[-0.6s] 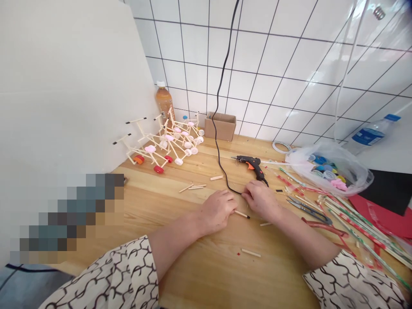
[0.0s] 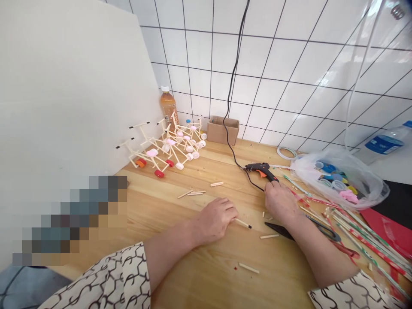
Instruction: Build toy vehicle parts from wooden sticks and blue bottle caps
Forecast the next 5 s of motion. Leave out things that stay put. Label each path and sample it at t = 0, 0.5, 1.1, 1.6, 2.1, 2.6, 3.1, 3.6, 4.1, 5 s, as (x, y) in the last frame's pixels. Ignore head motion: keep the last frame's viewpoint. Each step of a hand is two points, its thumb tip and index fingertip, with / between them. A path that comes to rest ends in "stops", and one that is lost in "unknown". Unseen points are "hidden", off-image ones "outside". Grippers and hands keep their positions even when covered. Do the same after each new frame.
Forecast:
wooden stick with black tips: (241, 221) (234, 214) (236, 202) (234, 187) (228, 193) stops
short plain wooden stick: (217, 184) (217, 184) (218, 184) (216, 188) (218, 193) stops
left hand: (234, 218)/(235, 224) (230, 207)/(230, 212) (215, 183)/(216, 185) (214, 188)/(213, 191) (212, 196)/(212, 197) (212, 197)/(211, 199) (213, 195)/(212, 201) (213, 197)/(218, 200) (206, 195)/(212, 198) (214, 195)/(217, 202)
right hand: (269, 191)/(266, 192) (242, 216)/(241, 221) (241, 203)/(240, 207) (235, 189)/(235, 192) (229, 194)/(231, 198) (229, 195)/(229, 198) stops

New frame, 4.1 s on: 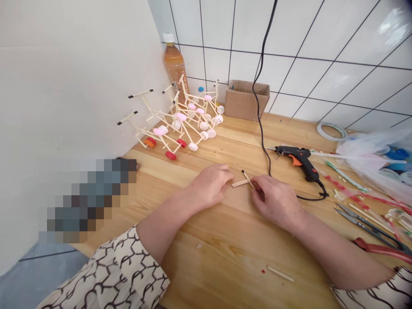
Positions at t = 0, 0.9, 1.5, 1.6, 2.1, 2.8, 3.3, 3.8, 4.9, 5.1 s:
black hot glue gun: (298, 155) (298, 155) (298, 155) (298, 155) (298, 155) (298, 155) (298, 155) (298, 155) (310, 149) (316, 141)
left hand: (227, 183)/(233, 187) (236, 184)/(239, 191) stops
right hand: (256, 189)/(251, 187) (257, 188)/(251, 187) (255, 188)/(250, 188) (255, 187)/(251, 188) (258, 182)/(253, 184) (253, 186)/(251, 187) (253, 187)/(250, 189) (264, 180)/(259, 181) (309, 162)/(313, 164) (320, 155)/(322, 154)

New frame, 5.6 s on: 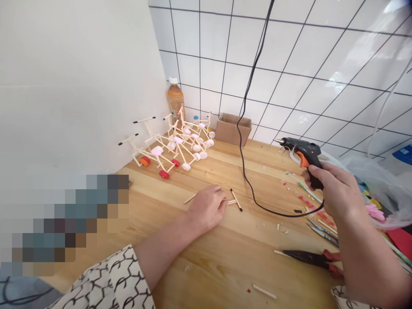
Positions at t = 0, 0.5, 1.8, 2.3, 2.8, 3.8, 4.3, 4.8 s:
black hot glue gun: (306, 152) (284, 159) (381, 160) (301, 180) (323, 161) (272, 181) stops
left hand: (225, 201)/(225, 205) (240, 196)/(237, 177) (202, 212)/(214, 204) (226, 203)/(225, 206) (223, 202)/(222, 206) stops
right hand: (308, 167)/(308, 177) (292, 173)/(288, 187) (358, 181)/(353, 180) (290, 195)/(286, 188) (312, 175)/(313, 179) (242, 207)/(239, 203) (238, 205)/(237, 208) (238, 205)/(236, 209)

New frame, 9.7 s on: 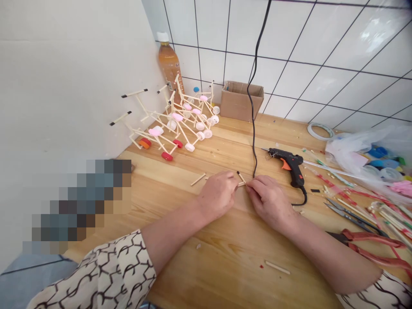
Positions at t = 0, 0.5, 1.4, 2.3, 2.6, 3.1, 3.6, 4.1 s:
left hand: (235, 186)/(235, 193) (235, 186)/(235, 193) (234, 186)/(235, 193) (220, 187)/(223, 194) (225, 188)/(227, 194) (224, 187)/(227, 193) (228, 187)/(227, 193) (229, 188)/(226, 192)
right hand: (248, 187)/(245, 190) (249, 185)/(243, 190) (249, 189)/(240, 189) (251, 195)/(244, 192) (250, 196)/(244, 193) (250, 196)/(243, 192) (250, 191)/(241, 190) (248, 187)/(241, 188)

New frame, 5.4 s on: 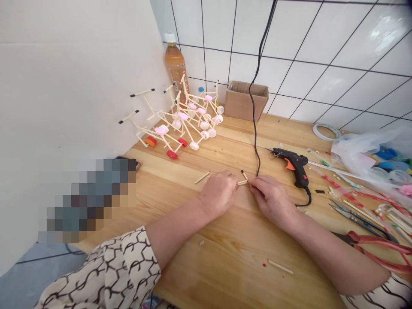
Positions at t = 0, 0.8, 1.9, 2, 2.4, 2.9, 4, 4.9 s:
wooden stick with black tips: (248, 181) (248, 181) (249, 181) (249, 181) (249, 180) (250, 181) (263, 186) (270, 190)
short plain wooden stick: (241, 183) (241, 184) (240, 184) (240, 184) (241, 183) (243, 184) (256, 188) (262, 192)
left hand: (236, 184)/(235, 190) (236, 184)/(235, 190) (230, 187)/(229, 190) (233, 187)/(231, 190) (234, 186)/(232, 190) (236, 186)/(235, 191) (248, 189)/(247, 194) (253, 191)/(252, 197)
right hand: (252, 186)/(248, 192) (253, 188)/(249, 192) (282, 178)/(284, 181) (270, 184)/(270, 188) (252, 186)/(252, 189) (256, 185)/(255, 192) (270, 191)/(267, 198) (276, 196)/(271, 201)

